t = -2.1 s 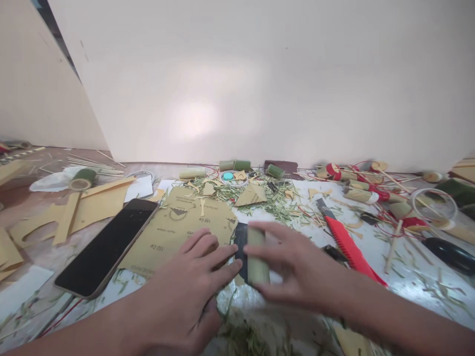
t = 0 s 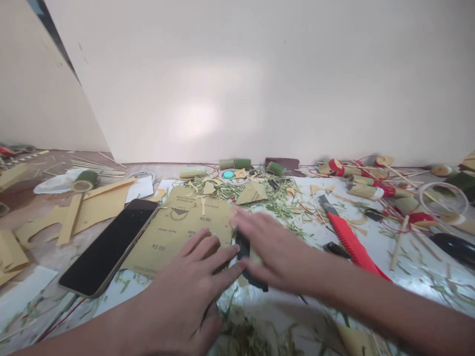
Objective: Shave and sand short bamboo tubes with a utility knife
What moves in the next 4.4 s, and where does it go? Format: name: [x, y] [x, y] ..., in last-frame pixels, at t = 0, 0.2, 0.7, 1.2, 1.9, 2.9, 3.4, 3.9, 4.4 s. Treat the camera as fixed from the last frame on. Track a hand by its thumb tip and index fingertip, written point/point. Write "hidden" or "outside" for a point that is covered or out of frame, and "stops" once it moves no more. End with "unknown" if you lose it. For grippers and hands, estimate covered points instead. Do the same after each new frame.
short pale green bamboo tube: [256, 254] [267, 213] [296, 221] [270, 237] [269, 229] [267, 226] [266, 228] [266, 232] [264, 233]
small dark sandpaper piece: [248, 261] [248, 261] [248, 261] [248, 261] [269, 261] [262, 255] stops
left hand: [217, 310]/[249, 277] [225, 306]/[248, 278] [266, 272]/[265, 239] [249, 299]/[264, 287] [238, 314]/[268, 280] [235, 326]/[274, 292] [237, 327]/[277, 292] [236, 331]/[277, 295] [238, 336]/[278, 295]
right hand: [241, 261]/[226, 223] [256, 212]/[249, 193] [290, 177]/[296, 186] [251, 208]/[263, 232] [258, 241]/[266, 231] [264, 240]/[271, 234] [263, 241]/[272, 239] stops

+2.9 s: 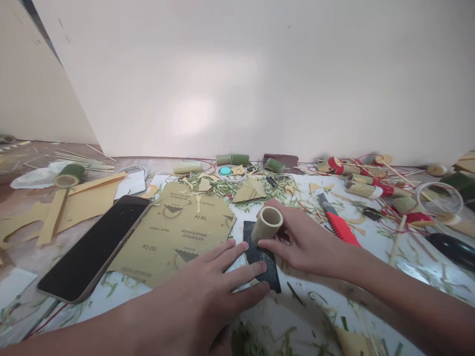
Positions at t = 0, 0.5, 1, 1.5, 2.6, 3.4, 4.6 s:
left hand: [231, 334]/[273, 297] [234, 335]/[276, 297] [233, 340]/[277, 301] [235, 346]/[277, 300] [233, 348]/[273, 297] [222, 351]/[285, 304] [221, 345]/[290, 304]

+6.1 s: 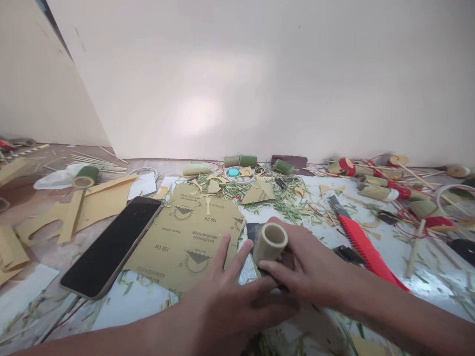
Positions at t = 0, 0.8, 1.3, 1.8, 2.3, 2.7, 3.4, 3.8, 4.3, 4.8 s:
short pale green bamboo tube: [269, 245] [294, 188] [307, 206] [318, 208] [324, 196] [285, 230] [282, 227] [280, 236] [282, 225] [275, 249]
small dark sandpaper piece: [260, 259] [274, 248] [274, 248] [274, 248] [274, 248] [277, 256] [272, 253] [269, 258] [270, 257] [265, 262]
left hand: [249, 340]/[299, 305] [263, 340]/[303, 296] [319, 238]/[279, 224] [338, 199]/[313, 187] [276, 188]/[272, 199] [292, 284]/[282, 237] [281, 275]/[273, 222] [279, 284]/[273, 226] [278, 287]/[274, 225] [278, 288]/[273, 229]
right hand: [267, 248]/[272, 244] [292, 178]/[288, 190] [312, 205]/[298, 213] [298, 236]/[286, 211] [314, 201]/[312, 193] [278, 245]/[284, 229] [275, 243]/[282, 239] [273, 254]/[274, 248] [274, 251]/[276, 247] [269, 260]/[268, 255]

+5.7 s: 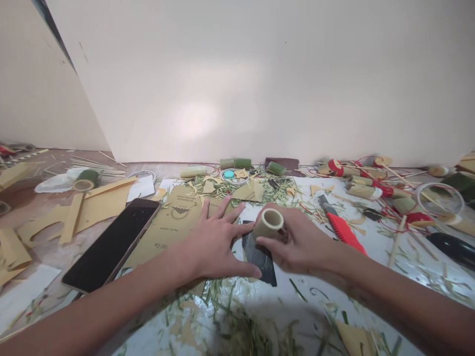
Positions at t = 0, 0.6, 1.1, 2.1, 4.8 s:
short pale green bamboo tube: [268, 225] [269, 230] [271, 223] [264, 240] [245, 211]
left hand: [265, 283]/[262, 226] [265, 285]/[263, 226] [265, 283]/[261, 226] [266, 282]/[262, 227] [278, 219]/[266, 206]

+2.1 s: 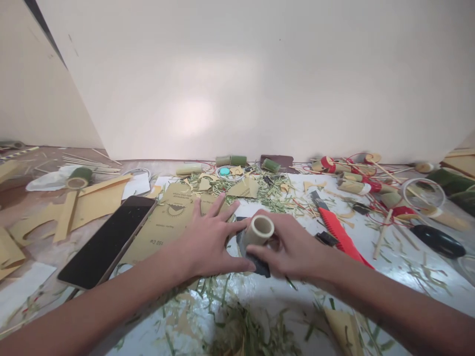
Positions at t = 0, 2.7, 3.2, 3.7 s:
short pale green bamboo tube: [258, 232] [237, 204] [235, 195] [225, 194]
small dark sandpaper piece: [255, 255] hidden [281, 200] [265, 193]
left hand: [259, 272]/[256, 221] [268, 211]/[258, 199] [262, 210]/[247, 208] [259, 206]/[244, 208]

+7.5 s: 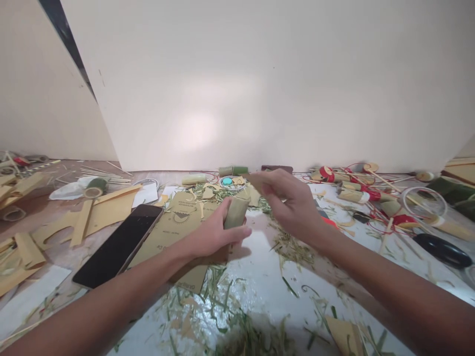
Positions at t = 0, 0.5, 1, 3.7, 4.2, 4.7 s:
short pale green bamboo tube: hidden [228, 219] [251, 194] [240, 226] [233, 242] [224, 253]
small dark sandpaper piece: [260, 181] [233, 189] [230, 200] hidden [225, 235] [225, 226]
right hand: [263, 187]/[248, 180] [252, 201]/[255, 176] [251, 198]/[247, 192] [238, 248]/[224, 242] [238, 253]/[225, 247] [238, 249]/[225, 245]

